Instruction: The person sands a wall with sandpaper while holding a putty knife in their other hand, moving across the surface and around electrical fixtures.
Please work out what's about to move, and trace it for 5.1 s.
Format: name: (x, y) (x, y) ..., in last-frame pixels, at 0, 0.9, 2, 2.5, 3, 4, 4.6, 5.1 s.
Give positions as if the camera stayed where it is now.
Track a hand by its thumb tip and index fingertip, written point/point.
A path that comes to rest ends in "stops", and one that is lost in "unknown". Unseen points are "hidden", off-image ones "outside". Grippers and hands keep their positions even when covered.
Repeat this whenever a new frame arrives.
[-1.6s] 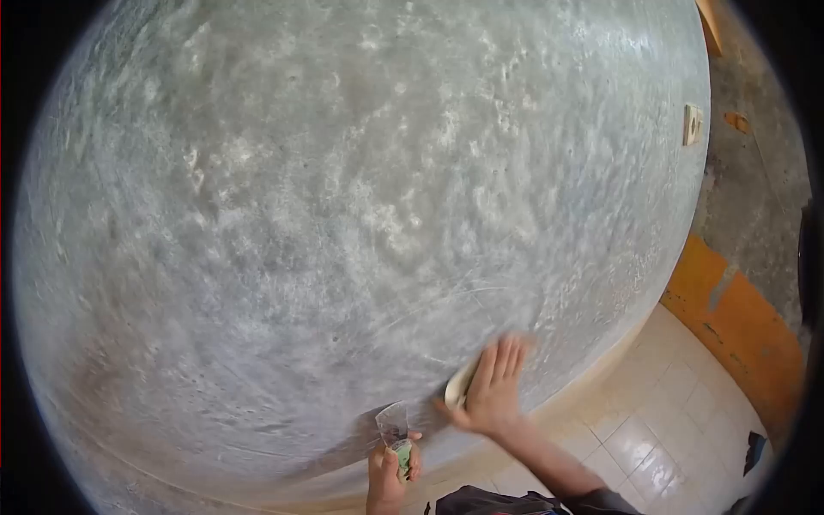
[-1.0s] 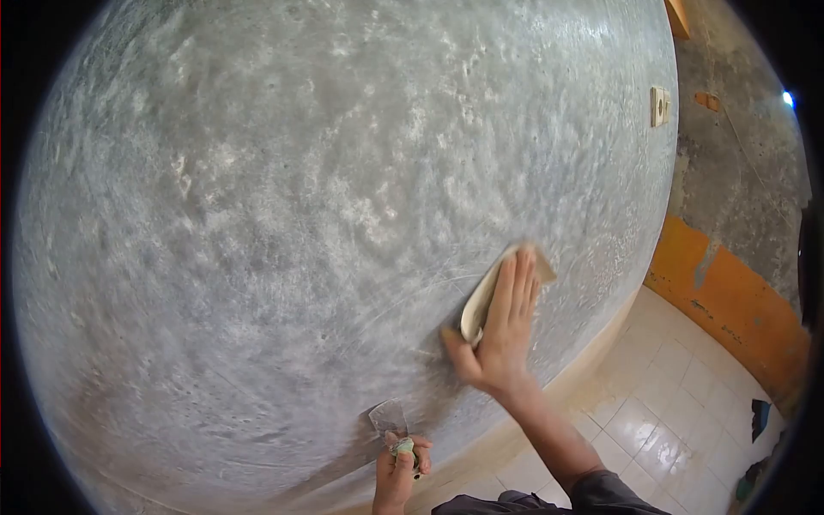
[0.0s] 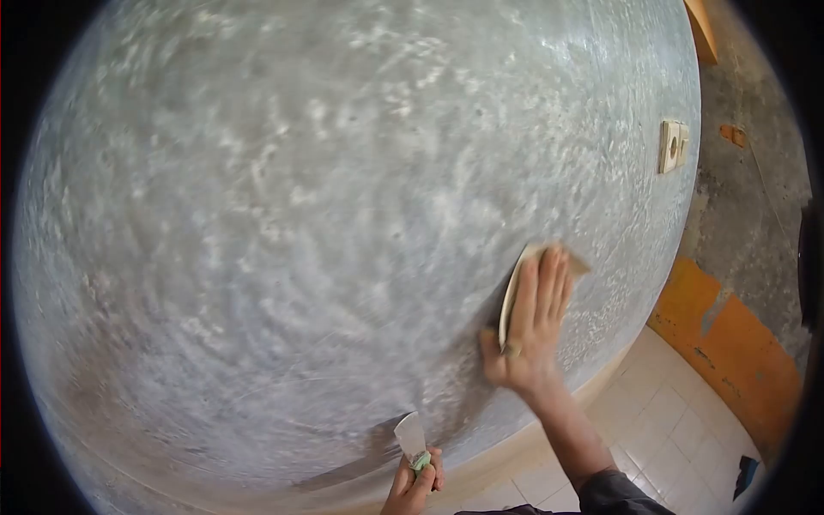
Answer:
folded beige sandpaper sheet: (530, 283) (584, 308) (617, 311) (610, 331) (596, 348) (650, 289) (671, 242) (679, 235)
putty knife with green handle: (416, 447) (461, 429) (576, 361) (598, 352) (593, 356) (632, 313) (659, 286) (663, 288)
left hand: (426, 462)/(437, 461) (468, 441)/(482, 442) (579, 374)/(584, 385) (601, 363)/(606, 375) (596, 366)/(600, 380) (635, 318)/(642, 330) (668, 291)/(667, 297) (672, 292)/(670, 299)
right hand: (484, 323)/(530, 260) (543, 334)/(588, 292) (599, 329)/(624, 294) (595, 348)/(614, 313) (577, 362)/(600, 332) (636, 303)/(653, 274) (662, 257)/(673, 227) (668, 247)/(680, 222)

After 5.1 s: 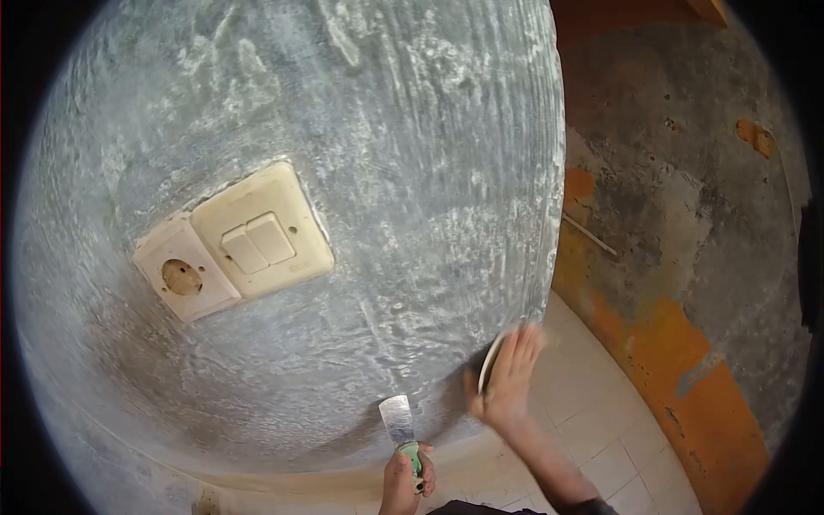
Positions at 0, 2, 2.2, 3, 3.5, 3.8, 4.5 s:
folded beige sandpaper sheet: (502, 355) (535, 91) (523, 207) (499, 21) (463, 33) (439, 197) (353, 29)
putty knife with green handle: (403, 435) (406, 419) (407, 419) (403, 420) (394, 428) (378, 436) (354, 438)
left hand: (399, 454)/(431, 451) (404, 441)/(429, 448) (405, 441)/(430, 449) (399, 442)/(424, 448) (391, 450)/(418, 456) (375, 456)/(402, 464) (349, 454)/(376, 463)
right hand: (467, 372)/(512, 332) (479, 174)/(518, 79) (467, 289)/(510, 203) (437, 107)/outside (401, 132)/(440, 16) (396, 250)/(411, 147) (307, 130)/(340, 6)

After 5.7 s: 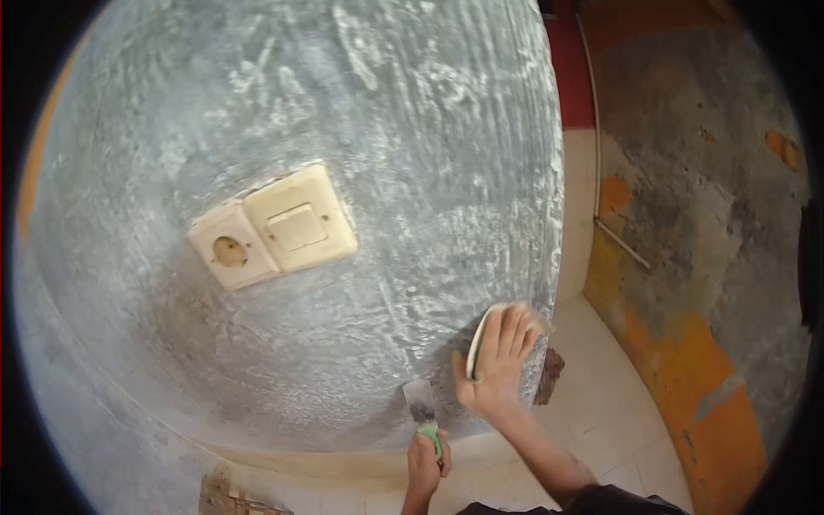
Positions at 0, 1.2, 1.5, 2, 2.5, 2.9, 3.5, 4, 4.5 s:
folded beige sandpaper sheet: (497, 335) (376, 402) (324, 352) (319, 364) (283, 370) (209, 350) (187, 359) (173, 350) (161, 355)
putty knife with green handle: (424, 413) (299, 412) (301, 414) (304, 422) (268, 419) (228, 412) (209, 413) (199, 408) (165, 397)
left hand: (423, 434)/(444, 432) (289, 435)/(315, 435) (290, 434)/(316, 437) (295, 442)/(319, 446) (261, 437)/(284, 436) (219, 429)/(237, 430) (201, 424)/(215, 432) (191, 419)/(206, 421) (161, 409)/(174, 411)
right hand: (457, 366)/(490, 323) (361, 405)/(383, 382) (311, 377)/(321, 340) (305, 389)/(312, 351) (271, 391)/(277, 358) (210, 365)/(204, 341) (188, 371)/(181, 349) (176, 372)/(167, 343) (166, 369)/(157, 350)

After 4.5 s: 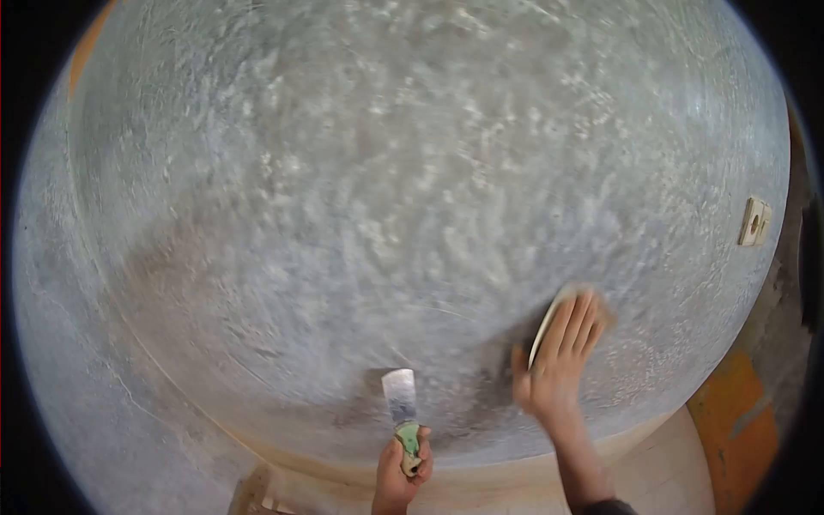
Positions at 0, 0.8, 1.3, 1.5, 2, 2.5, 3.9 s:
folded beige sandpaper sheet: (561, 322) (391, 281) (270, 278) (286, 178) (242, 299) (174, 217) (303, 400)
putty knife with green handle: (403, 412) (303, 403) (266, 383) (264, 383) (231, 369) (204, 357) (241, 383)
left hand: (392, 439)/(423, 436) (288, 420)/(314, 432) (254, 403)/(280, 412) (254, 403)/(279, 411) (221, 387)/(245, 394) (193, 373)/(212, 381) (227, 394)/(246, 404)
right hand: (512, 354)/(564, 310) (352, 322)/(382, 271) (281, 299)/(255, 240) (267, 260)/(257, 192) (252, 319)/(226, 273) (186, 268)/(167, 225) (298, 394)/(315, 393)

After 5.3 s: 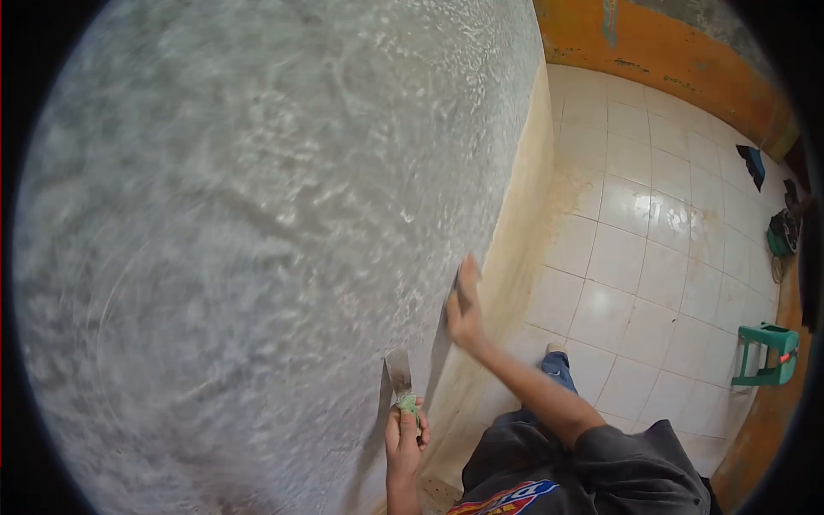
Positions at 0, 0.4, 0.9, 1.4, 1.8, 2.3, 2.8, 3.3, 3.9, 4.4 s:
folded beige sandpaper sheet: (466, 277) (468, 288) (489, 264) (487, 280) (489, 263) (491, 259) (509, 205) (523, 166) (505, 203) (516, 163)
putty knife with green handle: (402, 388) (415, 369) (411, 370) (418, 359) (444, 330) (464, 285) (467, 273) (469, 264) (480, 241) (499, 192)
left hand: (406, 408)/(419, 401) (416, 394)/(429, 390) (411, 395)/(423, 391) (420, 382)/(431, 379) (445, 350)/(455, 350) (467, 301)/(476, 307) (472, 286)/(479, 294) (471, 280)/(477, 286) (482, 256)/(489, 262) (500, 202)/(508, 213)
right hand: (447, 308)/(461, 275) (456, 304)/(470, 275) (475, 280)/(488, 260) (477, 287)/(485, 267) (482, 272)/(491, 249) (489, 260)/(496, 238) (502, 214)/(509, 193) (512, 177)/(518, 160) (501, 200)/(511, 178) (513, 165)/(520, 145)

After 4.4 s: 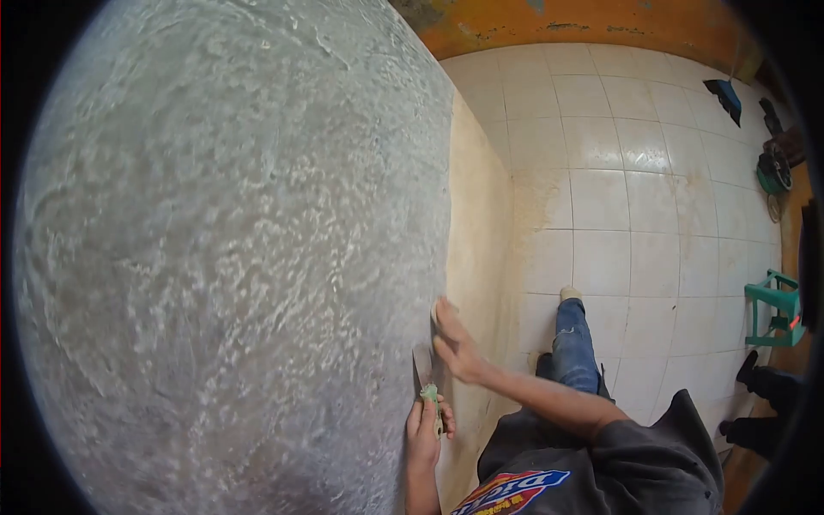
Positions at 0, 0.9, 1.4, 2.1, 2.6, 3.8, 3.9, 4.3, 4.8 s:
folded beige sandpaper sheet: (442, 322) (446, 249) (444, 184) (448, 146) (453, 124) outside outside outside outside
putty knife with green handle: (426, 380) (429, 309) (427, 321) (438, 253) (439, 161) (318, 58) (314, 44) (318, 37) (295, 29)
left hand: (427, 400)/(439, 399) (431, 331)/(446, 334) (426, 340)/(443, 345) (440, 268)/(455, 276) (448, 171)/(464, 179) (325, 56)/(364, 56) (324, 39)/(364, 40) (340, 19)/(372, 32) (319, 18)/(347, 15)
right hand: (439, 327)/(444, 291) (440, 256)/(441, 224) (433, 198)/(444, 170) (443, 157)/(448, 133) (448, 122)/(448, 105) outside outside outside outside

